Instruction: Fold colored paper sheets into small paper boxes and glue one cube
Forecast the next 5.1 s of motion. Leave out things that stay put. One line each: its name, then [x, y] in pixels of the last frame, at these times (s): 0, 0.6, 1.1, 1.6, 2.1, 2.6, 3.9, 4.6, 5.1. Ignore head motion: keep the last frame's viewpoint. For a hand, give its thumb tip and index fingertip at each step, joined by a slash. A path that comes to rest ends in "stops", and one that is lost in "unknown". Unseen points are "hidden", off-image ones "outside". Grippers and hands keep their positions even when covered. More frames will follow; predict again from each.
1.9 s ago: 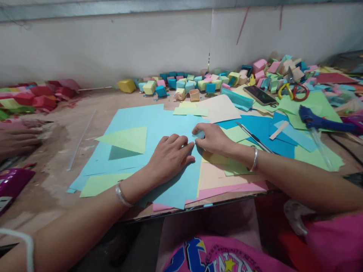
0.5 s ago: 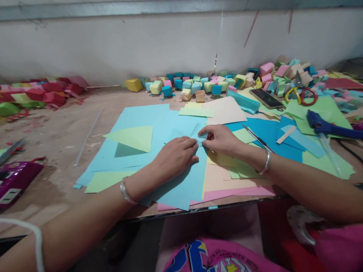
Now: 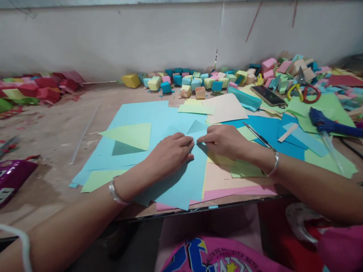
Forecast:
small light blue folded paper: [189, 131] [189, 133] [194, 130] [192, 133] [195, 136] [196, 136] stops
left hand: [194, 157]/[194, 147] [182, 152]/[176, 156] [183, 148]/[183, 150] [181, 146]/[183, 147] [189, 152]/[192, 152] [189, 152]/[192, 154] [193, 153]/[196, 149] [194, 153]/[197, 150] [194, 151]/[198, 152]
right hand: [207, 141]/[199, 143] [203, 144]/[204, 148] [215, 129]/[202, 128] [207, 137]/[206, 143] [205, 149]/[202, 143] [203, 137]/[211, 139] [202, 134]/[210, 139] [206, 137]/[212, 135] [205, 138]/[206, 137]

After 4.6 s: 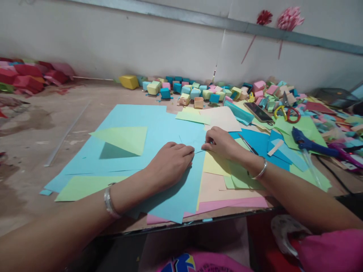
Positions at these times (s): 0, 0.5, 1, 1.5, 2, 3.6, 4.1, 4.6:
left hand: [191, 162]/[193, 159] [192, 160]/[195, 160] [191, 160]/[194, 159] [192, 161]/[190, 163] [186, 153]/[186, 152] [181, 152]/[183, 157] [184, 158]/[182, 166] unknown
right hand: [203, 146]/[208, 145] [202, 147]/[203, 146] [215, 145]/[219, 145] [213, 145]/[217, 145] [218, 140]/[203, 138] [203, 148]/[202, 153] [196, 145]/[204, 148] [195, 148]/[205, 150]

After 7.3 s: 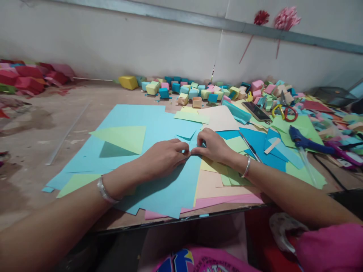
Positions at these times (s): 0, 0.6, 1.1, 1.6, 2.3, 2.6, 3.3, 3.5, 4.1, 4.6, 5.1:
left hand: [188, 158]/[186, 162] [189, 162]/[191, 158] [187, 161]/[182, 163] [181, 149]/[180, 153] [180, 152]/[179, 154] [179, 153]/[180, 158] [185, 156]/[180, 159] [186, 153]/[179, 159] [183, 155]/[178, 158] [182, 156]/[183, 155] [185, 153]/[189, 157]
right hand: [191, 150]/[200, 146] [205, 147]/[212, 146] [204, 144]/[212, 143] [209, 137]/[201, 139] [195, 148]/[199, 150] [194, 149]/[202, 151] [193, 147]/[205, 153] [193, 147]/[204, 154] [192, 150]/[205, 154] [192, 151]/[206, 154] [194, 153]/[205, 151]

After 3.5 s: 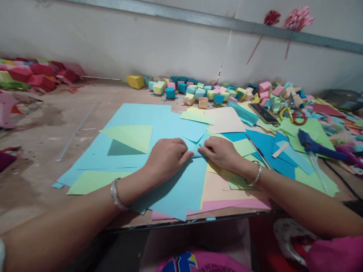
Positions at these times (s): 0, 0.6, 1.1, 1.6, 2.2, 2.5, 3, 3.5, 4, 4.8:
left hand: [192, 154]/[185, 159] [189, 156]/[184, 158] [188, 156]/[189, 156] [192, 154]/[195, 158] [190, 155]/[196, 155] [190, 155]/[196, 154] [189, 157]/[189, 156] [189, 157]/[189, 155] [190, 157]/[185, 153] [179, 150]/[185, 154]
right hand: [199, 148]/[210, 155] [198, 151]/[211, 156] [198, 152]/[212, 155] [199, 154]/[211, 153] [209, 156]/[209, 151] [212, 154]/[207, 154] [210, 159]/[205, 159] [205, 158]/[203, 162] [203, 161]/[194, 163] [204, 162]/[196, 164]

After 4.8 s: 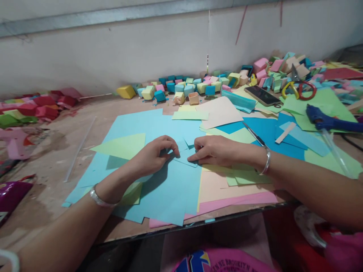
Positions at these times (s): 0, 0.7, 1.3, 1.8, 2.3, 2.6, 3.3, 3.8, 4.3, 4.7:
small light blue folded paper: [185, 152] [189, 153] [188, 152] [189, 152] [189, 156] [188, 153] [188, 154] [186, 141] [186, 140] [188, 137]
left hand: [172, 154]/[179, 157] [188, 169]/[186, 156] [187, 165]/[184, 156] [184, 159]/[183, 161] [185, 158]/[184, 158] [182, 152]/[180, 147] [184, 160]/[185, 151] [181, 143]/[181, 149] [182, 145]/[179, 150] [171, 135]/[168, 133]
right hand: [199, 161]/[191, 165] [198, 156]/[202, 159] [199, 152]/[204, 157] [193, 157]/[204, 160] [194, 155]/[199, 156] [195, 153]/[195, 151] [195, 153]/[191, 136] [193, 144]/[200, 146] [190, 144]/[195, 142] [193, 140]/[197, 140]

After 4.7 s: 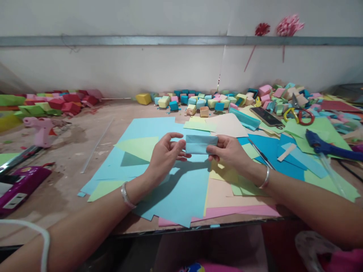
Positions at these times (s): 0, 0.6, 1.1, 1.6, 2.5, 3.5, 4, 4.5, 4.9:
small light blue folded paper: [201, 144] [203, 141] [201, 143] [200, 147] [196, 152] [195, 151] [197, 159] [193, 155] [197, 158]
left hand: [188, 141]/[184, 139] [193, 152]/[181, 146] [194, 154]/[184, 156] [194, 150]/[185, 152] [195, 152]/[190, 156] [191, 147]/[191, 143] [198, 162]/[198, 143] [195, 159]/[201, 156] [198, 162]/[202, 160]
right hand: [205, 147]/[208, 148] [207, 145]/[208, 144] [205, 146]/[208, 146] [204, 150]/[207, 149] [203, 155]/[202, 153] [213, 154]/[200, 154] [200, 163]/[197, 163] [200, 163]/[198, 150] [204, 159]/[202, 163]

